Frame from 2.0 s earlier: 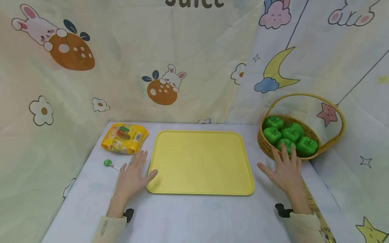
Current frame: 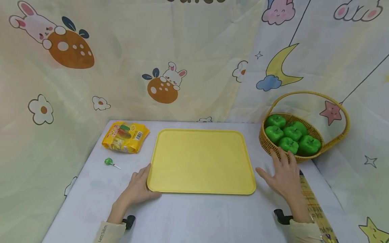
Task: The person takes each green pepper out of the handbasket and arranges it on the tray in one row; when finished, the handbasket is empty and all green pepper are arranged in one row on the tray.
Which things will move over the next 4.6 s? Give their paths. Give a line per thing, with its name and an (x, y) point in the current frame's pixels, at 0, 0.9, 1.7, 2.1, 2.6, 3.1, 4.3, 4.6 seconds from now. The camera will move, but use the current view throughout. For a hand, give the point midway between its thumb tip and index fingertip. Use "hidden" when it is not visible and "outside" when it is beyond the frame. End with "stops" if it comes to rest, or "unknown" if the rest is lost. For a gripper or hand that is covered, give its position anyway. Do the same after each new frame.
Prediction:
green bell pepper: (289, 146) (289, 146) (289, 146) (288, 144) (287, 144) (287, 144) (290, 137) (286, 134)
right hand: (267, 160) (274, 154) (288, 142) (291, 142) (292, 143) (292, 143) (294, 134) (289, 131)

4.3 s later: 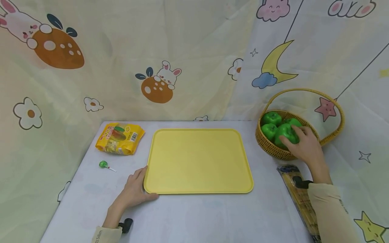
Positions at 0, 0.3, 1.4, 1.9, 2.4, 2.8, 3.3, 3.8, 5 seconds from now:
green bell pepper: (286, 135) (282, 132) (230, 138) (205, 147) (189, 149) (180, 148) (165, 151) (156, 152) (152, 153)
right hand: (290, 131) (285, 129) (229, 138) (203, 147) (186, 150) (177, 149) (164, 152) (155, 152) (153, 153)

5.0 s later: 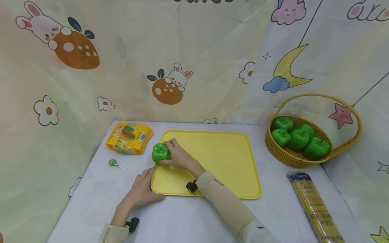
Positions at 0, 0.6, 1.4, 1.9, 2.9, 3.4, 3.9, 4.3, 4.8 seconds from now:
right hand: (161, 153) (167, 152) (199, 148) (231, 143) (280, 138) (287, 136) (284, 133) stops

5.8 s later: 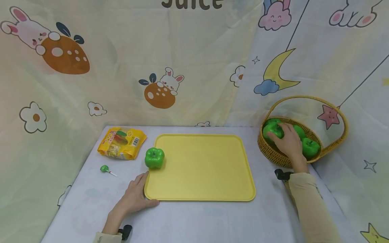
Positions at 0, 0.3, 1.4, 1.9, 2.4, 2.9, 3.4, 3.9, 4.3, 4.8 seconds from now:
green bell pepper: (273, 132) (270, 129) (212, 148) (196, 151) (186, 154) (182, 155) (177, 157) (174, 159) stops
right hand: (276, 128) (272, 125) (212, 147) (195, 151) (185, 155) (180, 157) (176, 158) (172, 159) stops

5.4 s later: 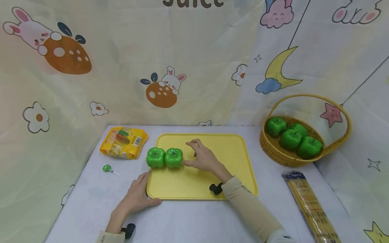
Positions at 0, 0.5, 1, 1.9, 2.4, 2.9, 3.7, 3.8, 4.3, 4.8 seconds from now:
right hand: (185, 154) (197, 148) (208, 143) (247, 127) (274, 124) (288, 128) (293, 132) (293, 133) (294, 135) (293, 137)

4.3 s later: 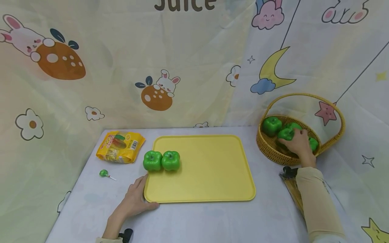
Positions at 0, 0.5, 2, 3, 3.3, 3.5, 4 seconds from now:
green bell pepper: (286, 136) (284, 138) (280, 128) (226, 148) (218, 152) (214, 154) (206, 157)
right hand: (290, 134) (289, 136) (281, 127) (228, 148) (220, 153) (216, 155) (209, 158)

